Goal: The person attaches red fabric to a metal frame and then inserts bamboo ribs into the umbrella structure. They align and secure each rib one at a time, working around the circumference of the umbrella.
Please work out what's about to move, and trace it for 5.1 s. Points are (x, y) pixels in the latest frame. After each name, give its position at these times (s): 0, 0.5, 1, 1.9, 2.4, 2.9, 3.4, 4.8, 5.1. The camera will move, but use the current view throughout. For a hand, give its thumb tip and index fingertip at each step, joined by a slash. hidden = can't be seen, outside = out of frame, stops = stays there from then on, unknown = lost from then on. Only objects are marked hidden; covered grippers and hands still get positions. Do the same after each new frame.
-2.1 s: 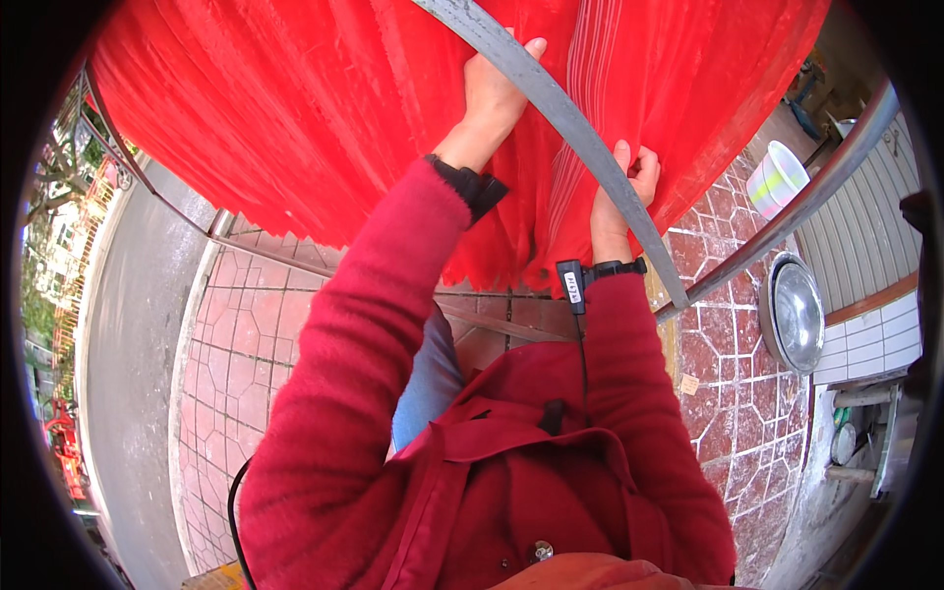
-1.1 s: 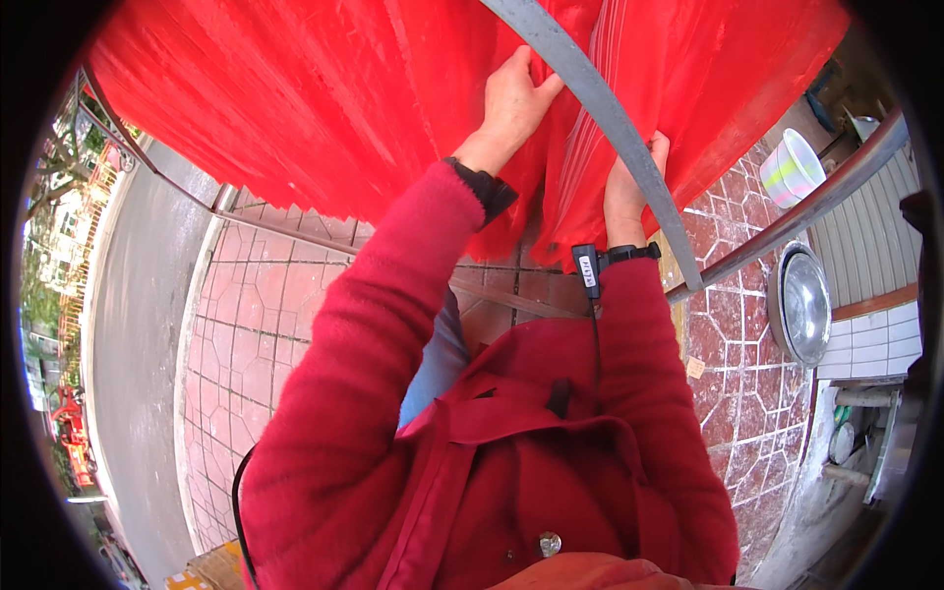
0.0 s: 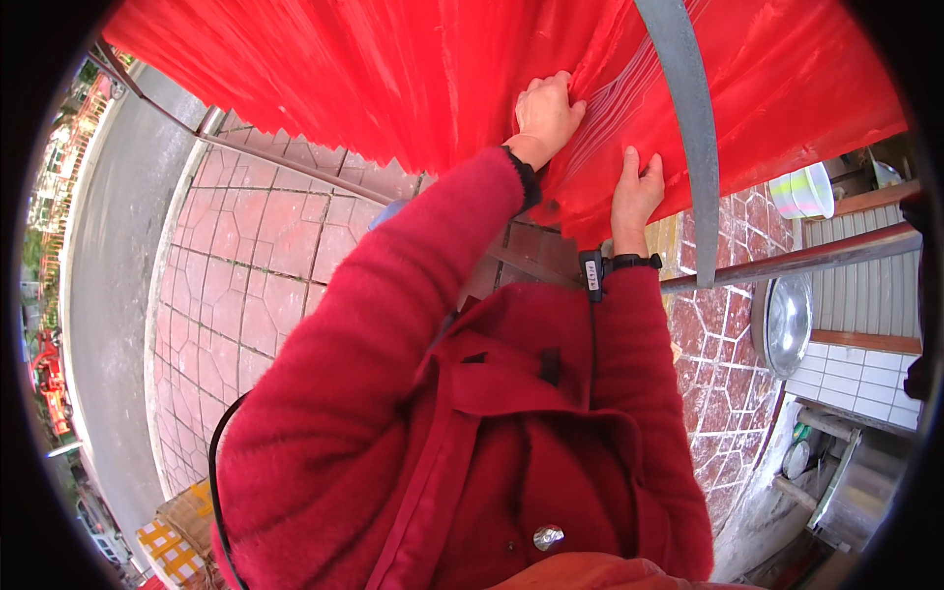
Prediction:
red hanging fabric: (501, 81) (490, 100) (475, 92) (455, 10) (487, 11) (493, 24) (479, 33) (505, 49) (502, 49)
left hand: (585, 102)/(562, 80) (557, 115)/(539, 97) (559, 201)/(558, 198) (570, 45)/(558, 39) (521, 27)/(515, 27) (562, 73)/(560, 44) (523, 51)/(522, 49) (545, 60)/(541, 55) (551, 56)/(542, 47)
right hand: (633, 146)/(637, 149) (622, 164)/(623, 168) (563, 212)/(563, 211) (633, 58)/(634, 58) (654, 94)/(653, 98) (567, 42)/(609, 31) (622, 71)/(619, 62) (609, 96)/(610, 95) (599, 101)/(600, 97)

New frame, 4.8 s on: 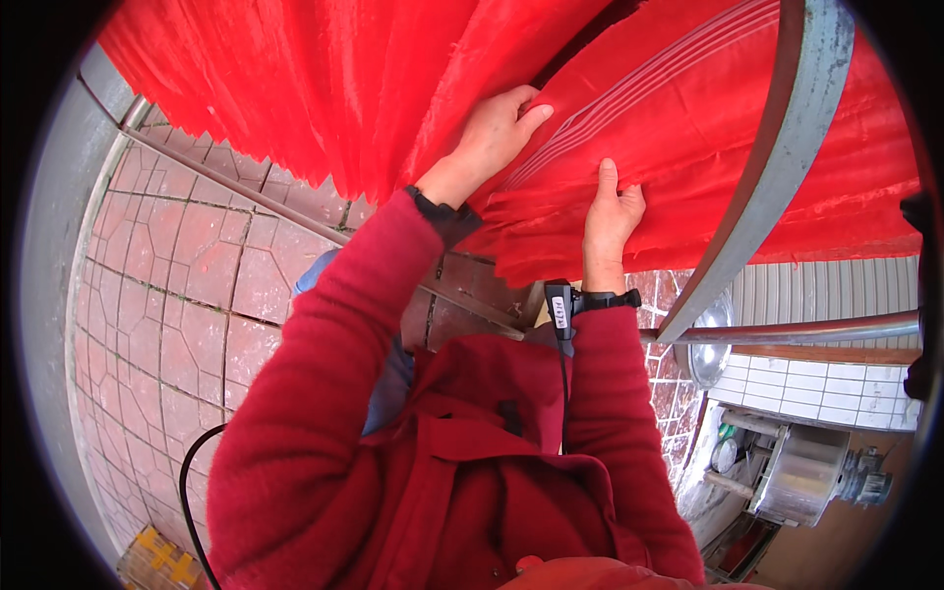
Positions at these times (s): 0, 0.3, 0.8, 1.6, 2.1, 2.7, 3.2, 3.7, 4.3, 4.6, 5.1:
red hanging fabric: (509, 88) (506, 88) (508, 92) (473, 123) (456, 127) (464, 140) (453, 118) (454, 71) (445, 48) (459, 47) (472, 65)
left hand: (550, 110)/(540, 99) (555, 105)/(542, 89) (548, 101)/(538, 92) (501, 158)/(493, 149) (472, 158)/(460, 151) (505, 197)/(494, 195) (525, 197)/(527, 188) (499, 129)/(479, 99) (497, 98)/(479, 89) (482, 80)/(464, 72) (549, 116)/(509, 90)
right hand: (608, 160)/(605, 156) (599, 165)/(597, 159) (612, 170)/(609, 164) (582, 189)/(577, 193) (571, 199)/(568, 204) (515, 212)/(511, 225) (542, 207)/(530, 207) (535, 151)/(537, 130) (573, 113)/(567, 112) (594, 124)/(584, 122) (562, 127)/(566, 124)

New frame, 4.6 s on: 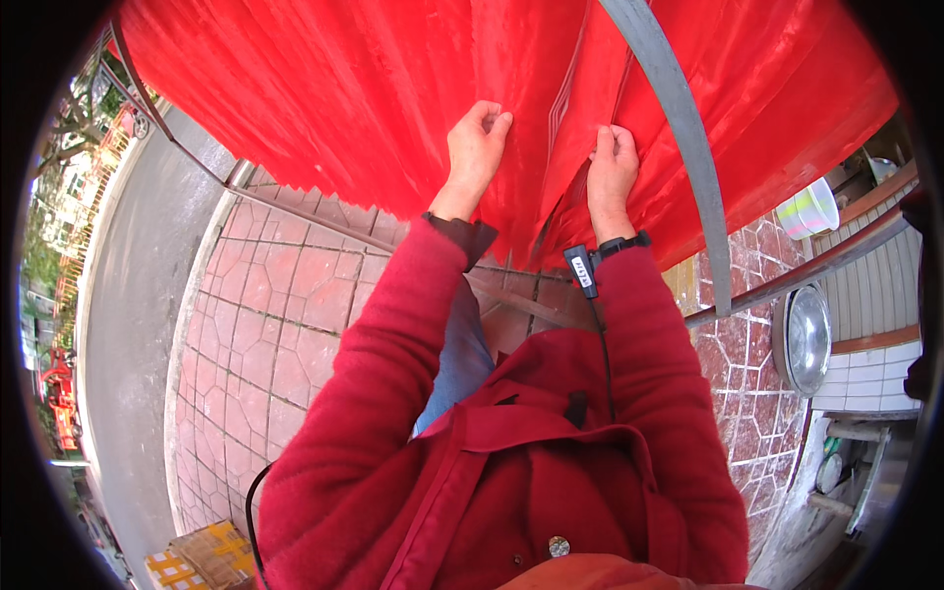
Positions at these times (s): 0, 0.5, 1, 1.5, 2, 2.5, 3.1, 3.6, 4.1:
red hanging fabric: (487, 96) (499, 106) (492, 111) (490, 131) (500, 112) (527, 39) (527, 39) outside outside
left hand: (509, 115)/(497, 112) (566, 129)/(534, 118) (531, 121)/(504, 121) (537, 157)/(518, 146) (545, 155)/(531, 144) (652, 117)/(677, 97) (735, 10)/outside outside outside
right hand: (603, 127)/(599, 128) (579, 136)/(586, 134) (593, 141)/(594, 141) (592, 160)/(594, 160) (593, 175)/(592, 174) (702, 218)/(711, 193) (811, 55)/(803, 33) (832, 80)/(826, 55) (768, 12)/(787, 11)

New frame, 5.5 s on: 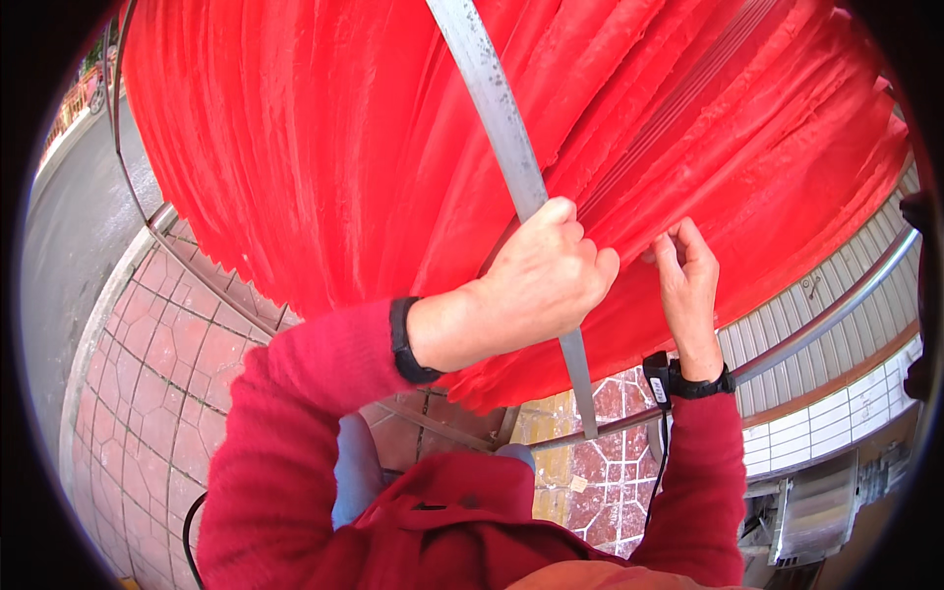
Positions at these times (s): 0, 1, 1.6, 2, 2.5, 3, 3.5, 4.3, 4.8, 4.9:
red hanging fabric: (472, 177) outside stops
left hand: (580, 272)/(569, 279) (738, 178)/(738, 132) unknown
right hand: (657, 226)/(656, 235) (851, 131)/(849, 108) unknown

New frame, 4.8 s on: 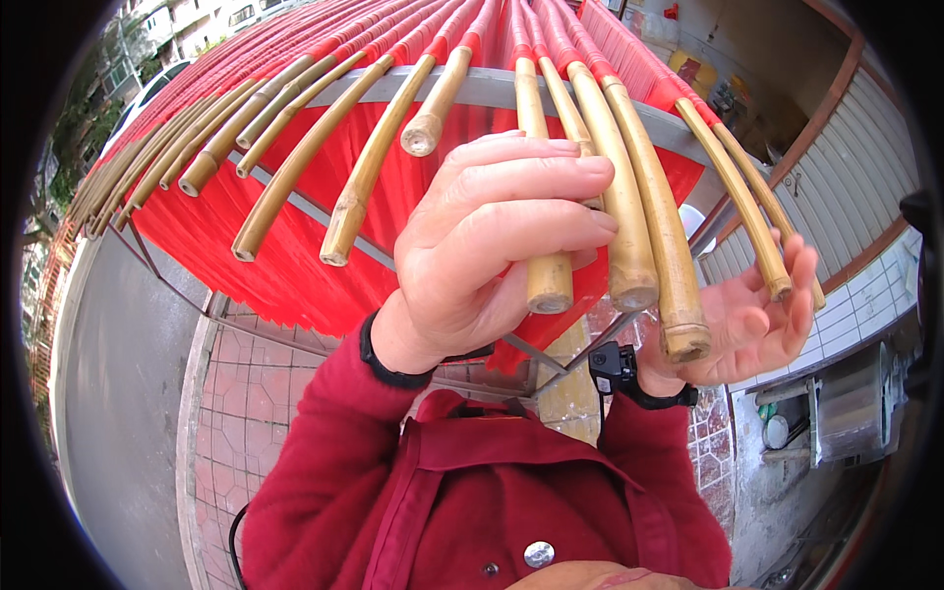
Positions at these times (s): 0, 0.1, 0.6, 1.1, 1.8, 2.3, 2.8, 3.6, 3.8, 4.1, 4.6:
thick bamboo pole with knobbed end: (659, 211) (659, 211) (661, 198) (703, 190) (696, 191) (713, 201) (736, 212) stops
thick pale curved bamboo pole: (617, 177) (617, 177) (613, 171) (618, 166) (615, 170) (618, 167) (621, 173) (644, 169) (672, 169) (666, 169) (663, 169)
short thin bamboo pole: (574, 125) (569, 123) (561, 115) (558, 107) (557, 108) (552, 103) (556, 113) (528, 118) (527, 113) (524, 113) (521, 119)
thick straight bamboo pole: (538, 180) (542, 179) (546, 178) (549, 178) (550, 179) (544, 179) (550, 184) (501, 174) stops
left hand: (582, 245)/(596, 216) (574, 235)/(596, 207) (600, 257)/(622, 201) (612, 273)/(640, 225) (605, 267)/(633, 223) (606, 262)/(626, 208) (599, 227)/(611, 202) (548, 196)/(568, 163) (540, 194)/(563, 153) (531, 193)/(558, 155) (533, 193)/(555, 162)
right hand: (761, 333)/(800, 297) (719, 390)/(785, 382) (673, 448)/(675, 306) (741, 373)/(706, 306) (713, 293)/(689, 294) (771, 366)/(743, 295) (574, 365)/(655, 329) (649, 279)/(691, 223) (690, 277)/(723, 230) (679, 268)/(711, 236) (678, 261)/(703, 247)

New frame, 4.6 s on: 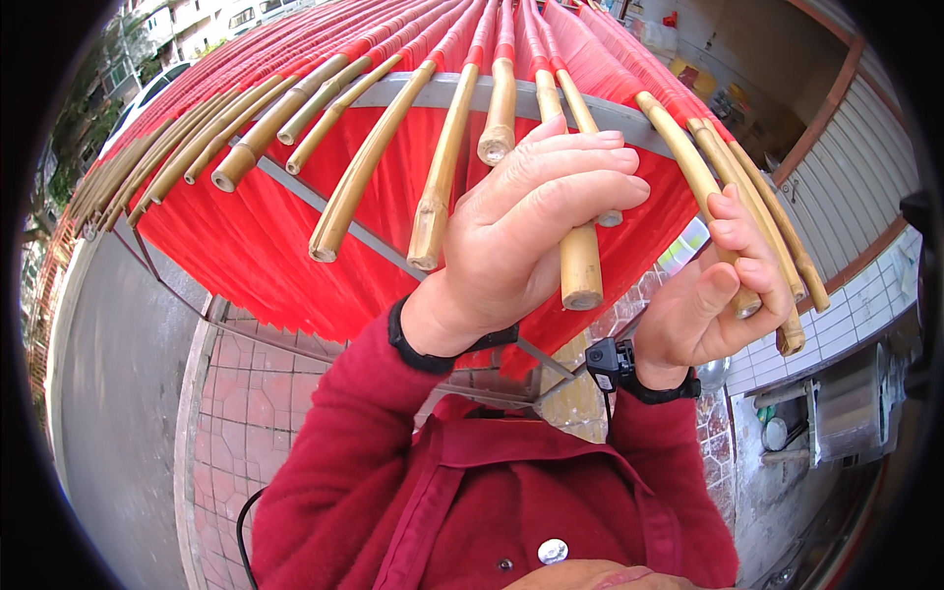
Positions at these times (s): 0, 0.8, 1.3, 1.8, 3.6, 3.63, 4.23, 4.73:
thick pale curved bamboo pole: (704, 192) (685, 169) (682, 168) (682, 165) (684, 181) (683, 180) (689, 178) (704, 192)
short thin bamboo pole: (590, 140) (577, 118) (572, 113) (575, 110) (596, 138) stops
thick straight bamboo pole: (566, 187) (566, 171) (565, 167) (569, 164) (572, 177) stops
left hand: (602, 210)/(631, 185) (596, 232)/(637, 195) (601, 232)/(634, 192) (602, 234)/(634, 196) (651, 201)/(669, 121) (651, 199)/(670, 120) (662, 202)/(669, 113) (683, 210)/(687, 119)
right hand: (725, 272)/(740, 261) (726, 277)/(740, 263) (727, 270)/(736, 262) (725, 275)/(739, 263) (693, 217)/(686, 240) (688, 216)/(684, 239) (710, 204)/(686, 219) (745, 228)/(745, 213)

